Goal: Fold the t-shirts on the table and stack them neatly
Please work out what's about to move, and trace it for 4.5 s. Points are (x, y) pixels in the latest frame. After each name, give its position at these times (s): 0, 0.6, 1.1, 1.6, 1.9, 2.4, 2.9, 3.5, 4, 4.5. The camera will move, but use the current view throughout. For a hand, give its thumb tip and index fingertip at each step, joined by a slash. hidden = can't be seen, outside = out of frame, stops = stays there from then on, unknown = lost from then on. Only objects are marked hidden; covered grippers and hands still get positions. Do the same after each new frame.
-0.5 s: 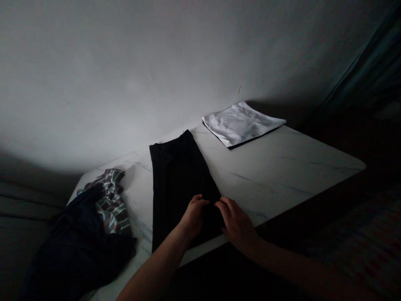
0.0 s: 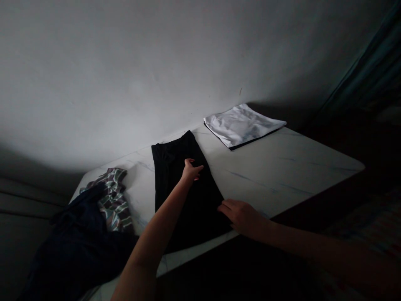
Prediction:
black t-shirt: (189, 192) (189, 193) (186, 192) (189, 196) (186, 195) (186, 193) (187, 193) (188, 203) (179, 165) (180, 167)
left hand: (202, 166)/(195, 161) (191, 172)/(195, 169) (164, 198)/(162, 196) (162, 235)/(168, 225) (164, 245)/(170, 235) (154, 248)/(171, 243) (168, 250)/(179, 245) (162, 275)/(175, 260) (148, 147)/(150, 148) (154, 152)/(151, 154)
right hand: (231, 218)/(221, 215) (234, 217)/(222, 216) (206, 170)/(202, 170) (192, 173)/(192, 161) (210, 217)/(197, 194) (246, 225)/(232, 224) (234, 237)/(230, 231) (242, 221)/(235, 217) (187, 136)/(188, 134) (188, 136)/(190, 136)

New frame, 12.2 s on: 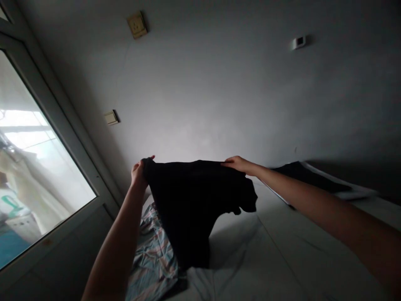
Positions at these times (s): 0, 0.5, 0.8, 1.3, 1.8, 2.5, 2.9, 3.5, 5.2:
navy t-shirt: (188, 201) (247, 225) (269, 256) (265, 246) (239, 199) (223, 188) (251, 175) (291, 155) (232, 158)
right hand: (218, 164)/(223, 169) (260, 189)/(266, 194) (280, 221)/(287, 220) (296, 214)/(296, 212) (282, 177)/(291, 175) (252, 145)/(252, 142) (245, 102)/(254, 97) (260, 85)/(268, 74) (282, 112)/(290, 112)

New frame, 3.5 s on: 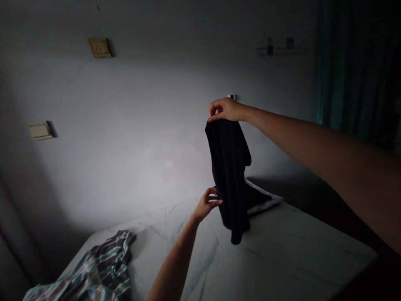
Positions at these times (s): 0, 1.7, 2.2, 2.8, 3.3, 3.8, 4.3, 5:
navy t-shirt: (231, 177) (188, 182) (181, 212) (194, 251) (200, 269) (196, 251) (201, 265) (202, 272)
left hand: (223, 202)/(218, 193) (138, 162)/(135, 162) unknown
right hand: (206, 124)/(211, 117) (222, 145)/(228, 144) (220, 138)/(221, 139) (203, 199)/(203, 200) (207, 205)/(206, 201) (244, 257)/(242, 249) (264, 267)/(257, 263) (205, 223)/(204, 214)

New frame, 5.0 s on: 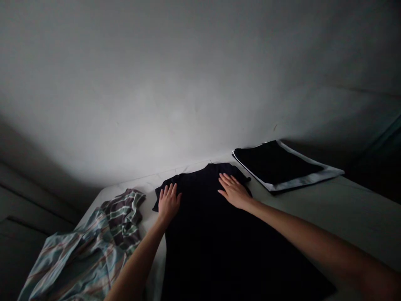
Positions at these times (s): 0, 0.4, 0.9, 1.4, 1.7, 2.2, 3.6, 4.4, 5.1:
navy t-shirt: (216, 238) (209, 228) (211, 228) (213, 227) (211, 227) (215, 225) (212, 204) (222, 248) (226, 246)
left hand: (177, 197)/(174, 188) (165, 184)/(162, 181) (167, 180)/(164, 180) (161, 187)/(158, 190) (154, 188)/(150, 188) (181, 182)/(177, 177) (227, 176)/(226, 167) (204, 215)/(201, 200) outside/(161, 285)
right hand: (221, 191)/(220, 181) (214, 168)/(211, 168) (177, 175)/(180, 176) (179, 174)/(180, 174) (187, 167)/(187, 166) (217, 169)/(217, 165) (234, 164)/(233, 160) (243, 179)/(237, 171) (179, 201)/(179, 201)

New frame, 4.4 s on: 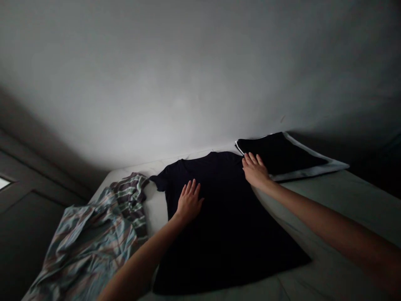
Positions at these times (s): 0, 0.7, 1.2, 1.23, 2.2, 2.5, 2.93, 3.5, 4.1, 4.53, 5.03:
navy t-shirt: (216, 226) (220, 224) (221, 218) (221, 219) (223, 220) (225, 220) (222, 216) (220, 208) (220, 213) (226, 218) (227, 220)
left hand: (202, 197)/(200, 184) (166, 263)/(162, 249) (173, 278)/(178, 260) (174, 281)/(180, 263) (190, 293)/(208, 279) (188, 281)/(196, 281) (178, 181)/(180, 177) (181, 160)/(182, 160) (196, 167)/(196, 161) (252, 163)/(246, 159) (237, 152)/(236, 151)
right hand: (242, 167)/(238, 160) (179, 184)/(179, 184) (161, 176)/(162, 174) (163, 174)/(165, 171) (196, 166)/(197, 163) (189, 178)/(186, 170) (208, 291)/(191, 290) (201, 179)/(198, 181) (213, 193)/(210, 183) (273, 224)/(272, 218) (271, 227)/(271, 228)

